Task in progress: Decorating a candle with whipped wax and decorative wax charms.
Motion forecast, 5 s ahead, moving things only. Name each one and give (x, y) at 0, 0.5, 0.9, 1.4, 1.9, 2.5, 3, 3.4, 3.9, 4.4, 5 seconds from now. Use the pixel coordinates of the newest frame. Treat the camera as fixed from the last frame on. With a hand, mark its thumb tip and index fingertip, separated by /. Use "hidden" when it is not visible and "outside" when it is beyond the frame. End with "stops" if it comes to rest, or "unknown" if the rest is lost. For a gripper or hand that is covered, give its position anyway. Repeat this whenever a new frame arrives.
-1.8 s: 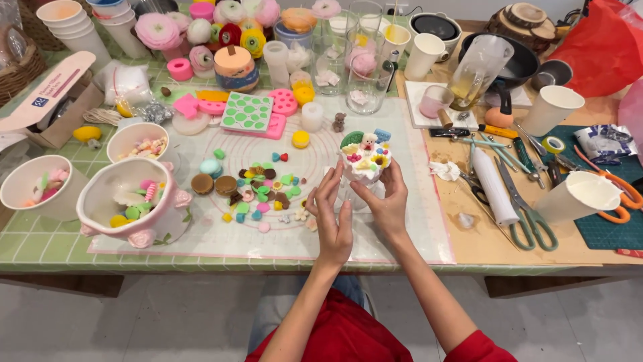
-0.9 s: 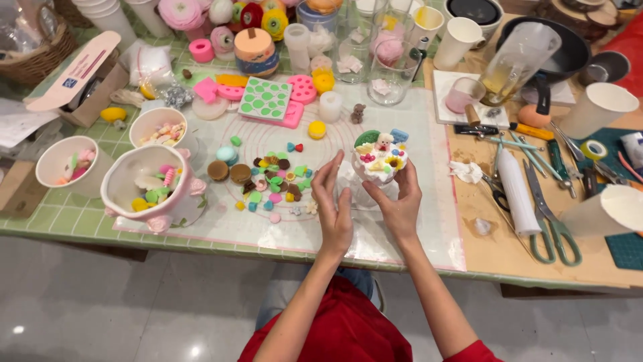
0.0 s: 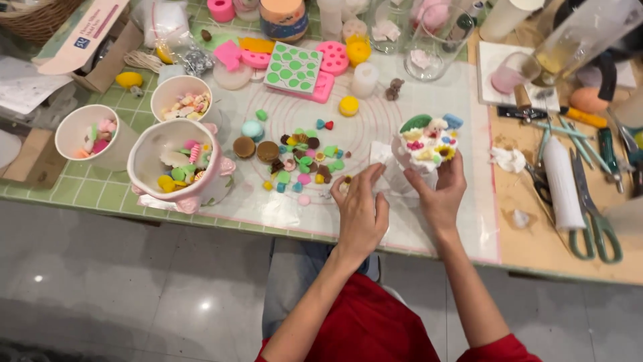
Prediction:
glass candle with whipped wax and charms: (424, 151) (419, 160) (423, 160) (427, 158) (429, 162) (430, 164) (429, 165) (449, 154) (428, 156) (428, 160) (437, 149)
left hand: (380, 194)/(378, 165) (325, 203)/(318, 181) (284, 207)/(275, 190) (332, 192)/(326, 175) (320, 161)/(311, 147) (388, 162)/(387, 138) (387, 162)/(385, 137) (387, 161)/(385, 140) (389, 156)/(389, 138) (393, 158)/(392, 136) (439, 190)/(431, 168)
right hand: (405, 172)/(435, 143) (404, 178)/(434, 146) (406, 176)/(437, 140) (408, 180)/(436, 148) (409, 182)/(436, 147) (410, 182)/(438, 146) (409, 184)/(433, 149) (438, 175)/(453, 146) (419, 174)/(434, 143) (411, 184)/(434, 144) (641, 210)/outside

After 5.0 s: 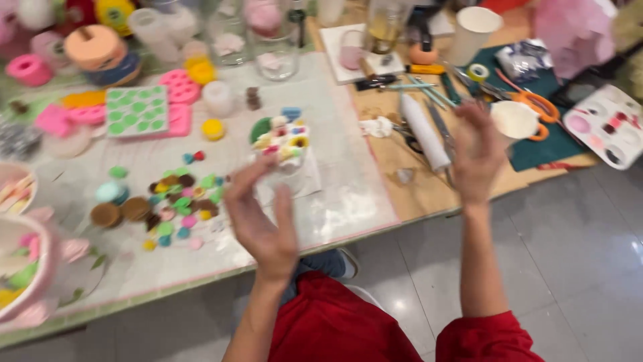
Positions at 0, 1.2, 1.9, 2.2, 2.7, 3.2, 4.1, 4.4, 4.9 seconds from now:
torn sheet of white paper towel: hidden hidden hidden outside outside (158, 280) (220, 226) (277, 222) (314, 201)
left hand: (276, 184)/(251, 167) outside outside outside outside outside (227, 236)/(212, 195) (289, 234)/(292, 210) (313, 251)/(313, 217)
right hand: (461, 129)/(463, 113) (214, 219)/(187, 164) (62, 154)/outside (22, 108)/outside outside (141, 271)/(129, 271) (240, 170)/(200, 178) (296, 187)/(262, 177) (325, 196)/(310, 195)

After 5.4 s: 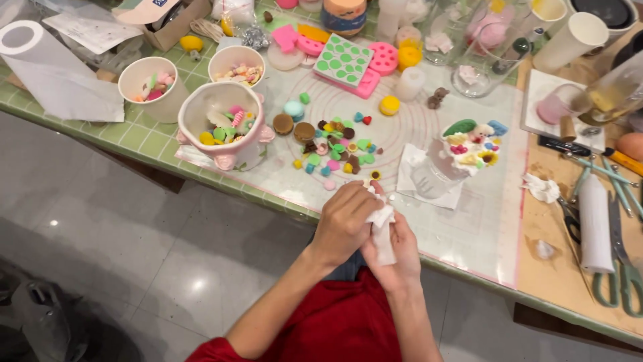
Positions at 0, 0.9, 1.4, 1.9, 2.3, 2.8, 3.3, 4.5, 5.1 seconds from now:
torn sheet of white paper towel: (382, 225) (356, 171) (292, 157) (269, 169) (268, 175) (253, 169) (275, 208) (379, 197) (407, 224)
white ceramic pot with pink roses: (224, 125) (224, 125) (224, 125) (238, 127) (242, 133) (221, 135) (227, 132) stops
swirl lollipop wax charm: (228, 133) (228, 133) (228, 133) (228, 133) (228, 133) hidden hidden (359, 160) (471, 106)
left hand: (377, 217)/(383, 208) (347, 199)/(356, 170) (190, 116)/(199, 103) (197, 122)/(206, 104) (219, 127)/(227, 105) (235, 150)/(227, 137) (202, 155)/(199, 149) (345, 161)/(346, 157) (461, 109)/(455, 107)
right hand: (392, 207)/(373, 184) (372, 164)/(352, 165) (285, 143)/(280, 134) (252, 167)/(250, 152) (254, 171)/(252, 157) (241, 166)/(237, 144) (267, 211)/(259, 193) (366, 183)/(357, 178) (395, 213)/(385, 204)

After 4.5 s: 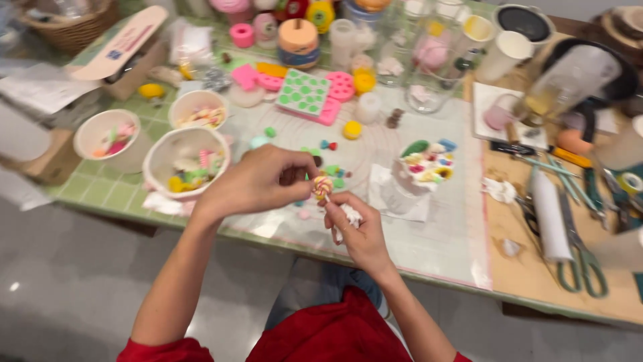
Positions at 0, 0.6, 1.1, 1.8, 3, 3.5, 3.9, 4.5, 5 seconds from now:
glass candle with whipped wax and charms: (420, 171) (420, 171) (420, 171) (420, 171) (420, 171) (431, 178) (440, 179) stops
torn sheet of white paper towel: (347, 218) (378, 240) (362, 251) (358, 252) (456, 213) hidden hidden hidden hidden
swirl lollipop wax charm: (321, 187) (421, 128) (439, 132) (436, 134) (428, 128) (415, 125) (409, 137) (408, 142) (407, 143)
left hand: (308, 189)/(310, 185) (407, 130)/(402, 128) (425, 134)/(423, 132) (423, 135)/(421, 133) (417, 131)/(415, 131) (407, 132)/(406, 130) (410, 147)/(405, 144) (411, 156)/(405, 153) (411, 154)/(405, 153)
right hand: (332, 207)/(324, 202) (365, 230)/(355, 223) (346, 250)/(338, 241) (341, 254)/(333, 243) (421, 206)/(479, 176) (420, 193)/(437, 166) (433, 204)/(441, 174) (430, 204)/(439, 175) (426, 204)/(437, 173)

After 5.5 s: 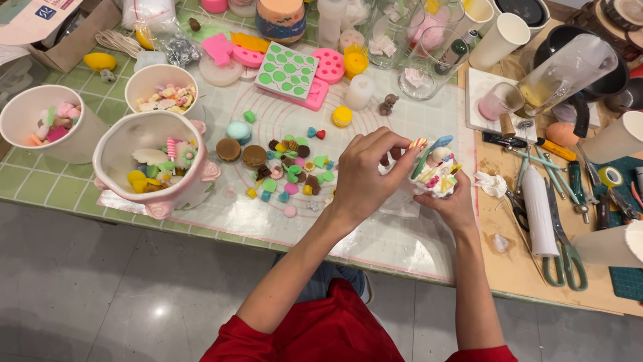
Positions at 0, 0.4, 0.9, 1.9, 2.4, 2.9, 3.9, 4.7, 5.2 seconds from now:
glass candle with whipped wax and charms: (431, 172) (428, 174) (423, 173) (423, 174) (426, 177) (423, 173) (419, 178) (423, 183) (422, 182)
swirl lollipop wax charm: (418, 145) (375, 114) (331, 110) (342, 114) (354, 116) (348, 137) (341, 140) stops
left hand: (413, 154)/(408, 150) (373, 121)/(366, 120) (314, 112)/(331, 113) (337, 124)/(340, 106) (351, 126)/(353, 114) (347, 142)/(344, 134) (205, 78)/(200, 71) (192, 85)/(190, 66) (158, 41)/(160, 48)
right hand: (415, 197)/(428, 166) (412, 197)/(426, 157) (411, 195)/(424, 161) (410, 196)/(422, 159) (411, 199)/(423, 159) (410, 195)/(422, 157) (403, 203)/(418, 159) stops

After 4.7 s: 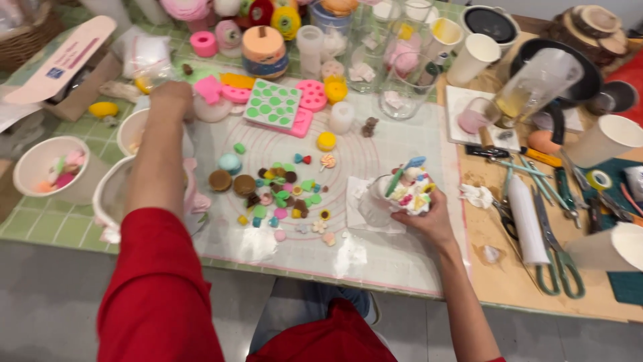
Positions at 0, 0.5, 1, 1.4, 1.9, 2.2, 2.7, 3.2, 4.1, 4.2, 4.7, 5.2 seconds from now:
glass candle with whipped wax and charms: (401, 192) (402, 191) (405, 185) (405, 185) (405, 184) (422, 184) (423, 185) (423, 189) stops
thin wooden stick: hidden hidden hidden (221, 126) (341, 139) (381, 82) (394, 87) (402, 92) (416, 99) (417, 99) (421, 103) (419, 105)
left hand: (186, 121)/(183, 105) (152, 86)/(154, 91) unknown
right hand: (392, 218)/(400, 176) (391, 215)/(399, 174) (394, 209)/(402, 167) (394, 210)/(406, 163) (396, 211)/(401, 165) (404, 211)/(414, 176) stops

